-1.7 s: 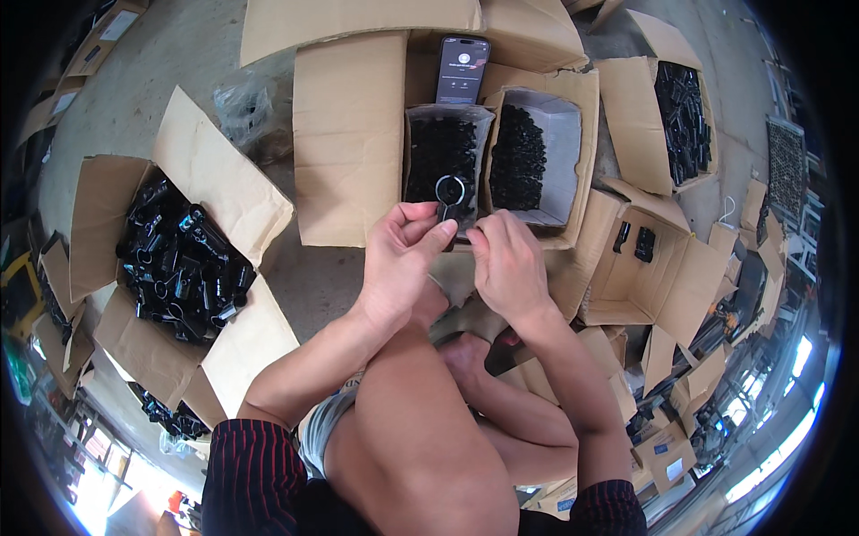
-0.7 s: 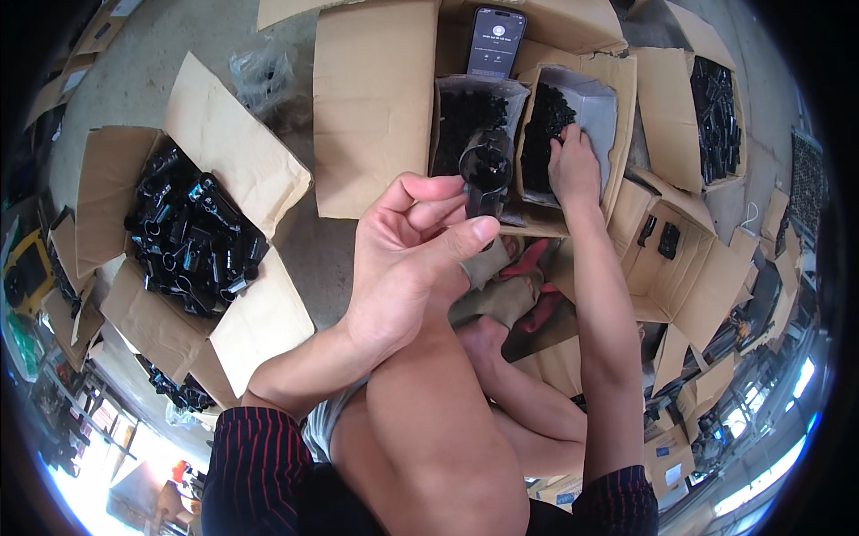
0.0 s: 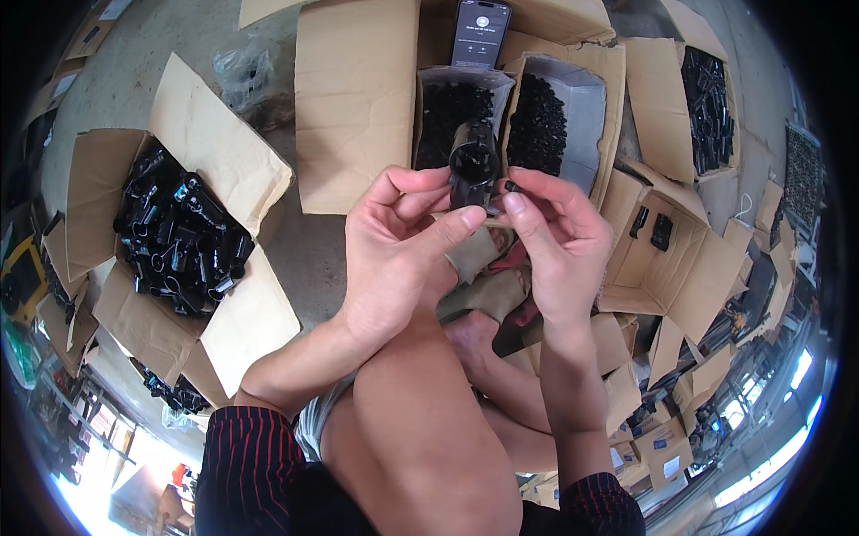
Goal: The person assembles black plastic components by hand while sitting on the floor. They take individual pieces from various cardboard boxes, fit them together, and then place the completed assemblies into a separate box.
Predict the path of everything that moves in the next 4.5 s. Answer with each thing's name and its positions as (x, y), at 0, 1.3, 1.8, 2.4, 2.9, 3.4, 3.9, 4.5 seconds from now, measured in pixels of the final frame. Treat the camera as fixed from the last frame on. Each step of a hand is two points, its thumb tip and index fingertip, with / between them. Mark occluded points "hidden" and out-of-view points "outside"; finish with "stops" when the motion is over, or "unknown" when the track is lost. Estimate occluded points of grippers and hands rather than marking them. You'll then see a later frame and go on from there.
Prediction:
black pipe clamp joint: (472, 167) (479, 170) (462, 180) (542, 260) hidden hidden hidden hidden
left hand: (472, 218)/(447, 183) (474, 218)/(445, 183) (458, 229)/(435, 197) (509, 290)/(510, 258) (253, 258)/(261, 245) (273, 351)/(294, 285) (223, 357)/(267, 271) (285, 266)/(273, 224)
right hand: (509, 202)/(513, 174) (495, 193)/(498, 194) (488, 206)/(499, 207) (550, 290)/(541, 273) (590, 453)/(573, 439) (588, 508)/(598, 499) (625, 366)/(628, 357) (651, 228)/(659, 227)

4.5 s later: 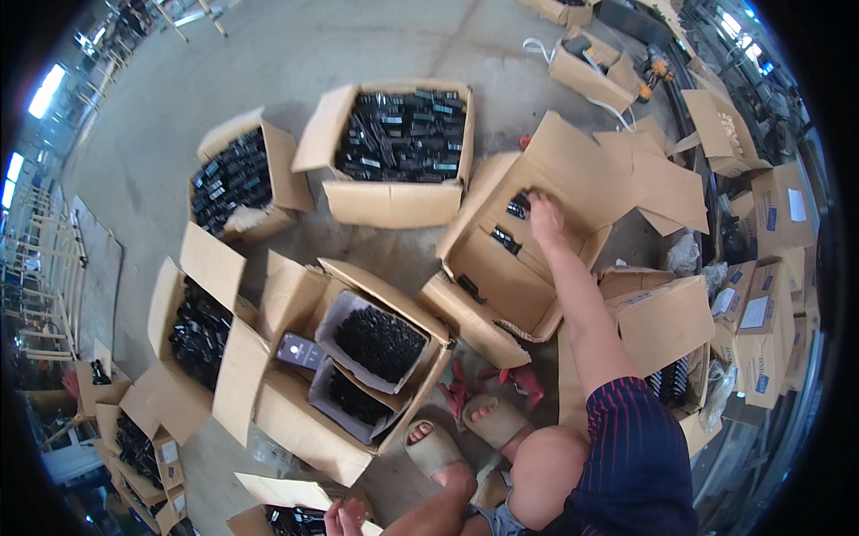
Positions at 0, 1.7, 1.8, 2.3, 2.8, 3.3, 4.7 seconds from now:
black pipe clamp joint: (519, 208) (519, 241) (509, 251) (414, 442) (406, 424) (409, 417) (400, 420)
left hand: (349, 512)/(337, 500) (397, 443)/(385, 426) (399, 441)/(387, 422) (400, 434)/(427, 431) (410, 433)/(409, 419) (414, 432)/(401, 415) (423, 435)/(390, 408)
right hand: (529, 210)/(530, 198) (517, 254)/(521, 245) (505, 270)/(508, 261) (412, 431)/(403, 426) (408, 421)/(407, 406) (413, 417)/(404, 400) (415, 423)/(402, 402)

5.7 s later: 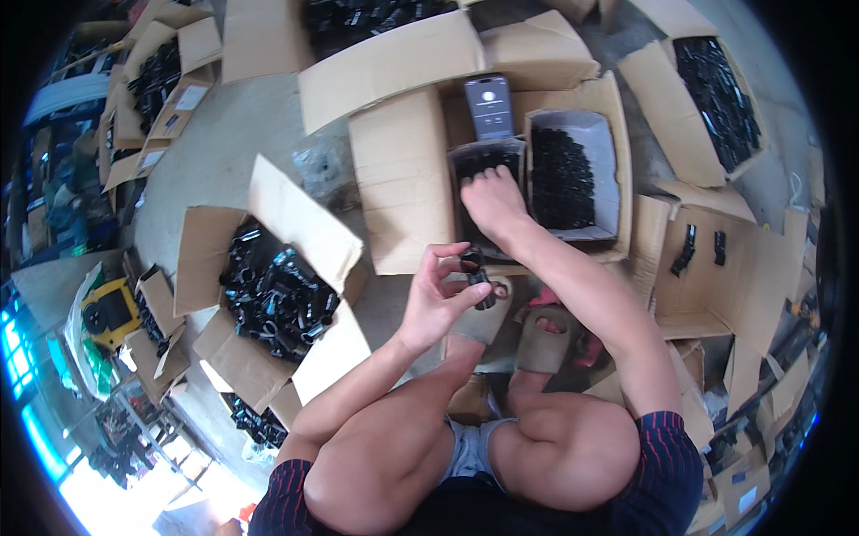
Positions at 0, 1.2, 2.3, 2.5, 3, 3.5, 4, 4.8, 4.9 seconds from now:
black pipe clamp joint: (476, 277) (488, 266) (505, 253) (503, 251) (504, 238) stops
left hand: (485, 289)/(464, 246) (502, 286)/(475, 235) (504, 271)/(498, 261) (505, 271)/(497, 259) (518, 269)/(499, 247) (519, 269)/(500, 245) (522, 268)/(499, 244) stops
right hand: (475, 194)/(477, 192) (508, 270)/(508, 263) (567, 172)/(564, 165) (569, 175)/(565, 167) (531, 255)/(530, 241) (529, 251)/(533, 242) (531, 247)/(527, 242) (527, 253)/(526, 238) (527, 253)/(526, 238)

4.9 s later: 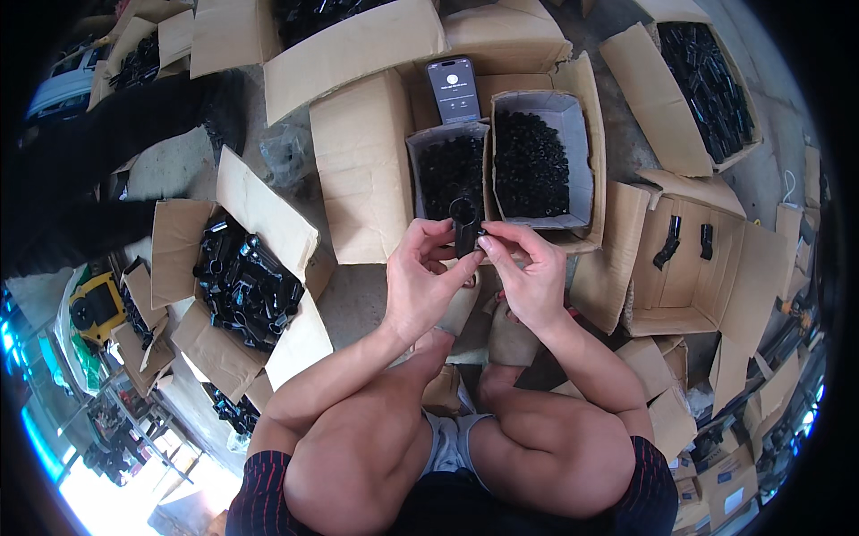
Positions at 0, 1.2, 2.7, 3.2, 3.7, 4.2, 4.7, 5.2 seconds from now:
black pipe clamp joint: (463, 225) (463, 224) (467, 228) (464, 228) (457, 226) (240, 232) hidden hidden
left hand: (476, 256)/(453, 228) (476, 255)/(455, 231) (478, 258)/(455, 232) (474, 258)/(451, 231) (468, 256)/(447, 230) (263, 239)/(256, 232) (431, 105)/(417, 95) (429, 78)/(420, 80)
right hand: (486, 242)/(486, 226) (488, 243)/(489, 227) (482, 241)/(493, 244) (478, 238)/(487, 239) (477, 232)/(484, 236) (535, 211)/(539, 218) (540, 206)/(545, 206) (539, 212)/(545, 214)

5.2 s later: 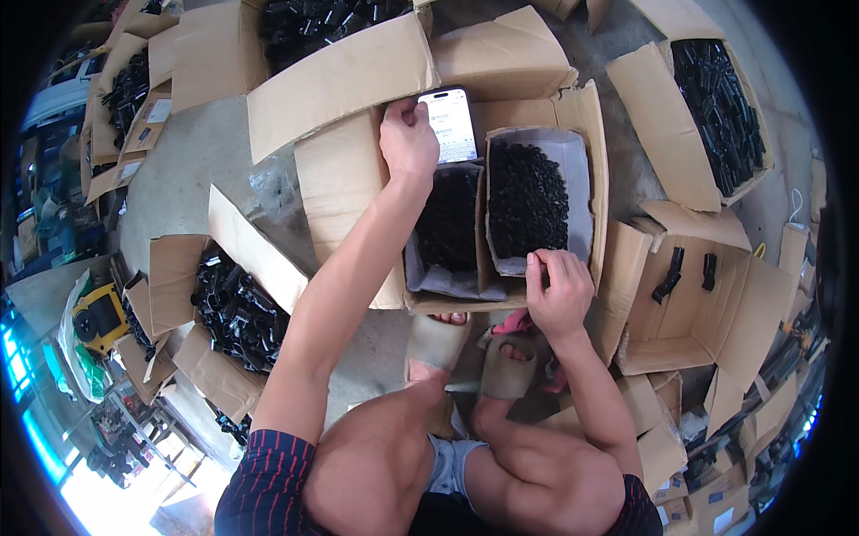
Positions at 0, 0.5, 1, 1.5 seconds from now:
smartphone: (448, 125) (449, 126) (491, 108) (458, 150)
left hand: (422, 106)/(413, 106) (423, 104)/(433, 107) (464, 103)/(467, 103) (397, 129)/(428, 120)

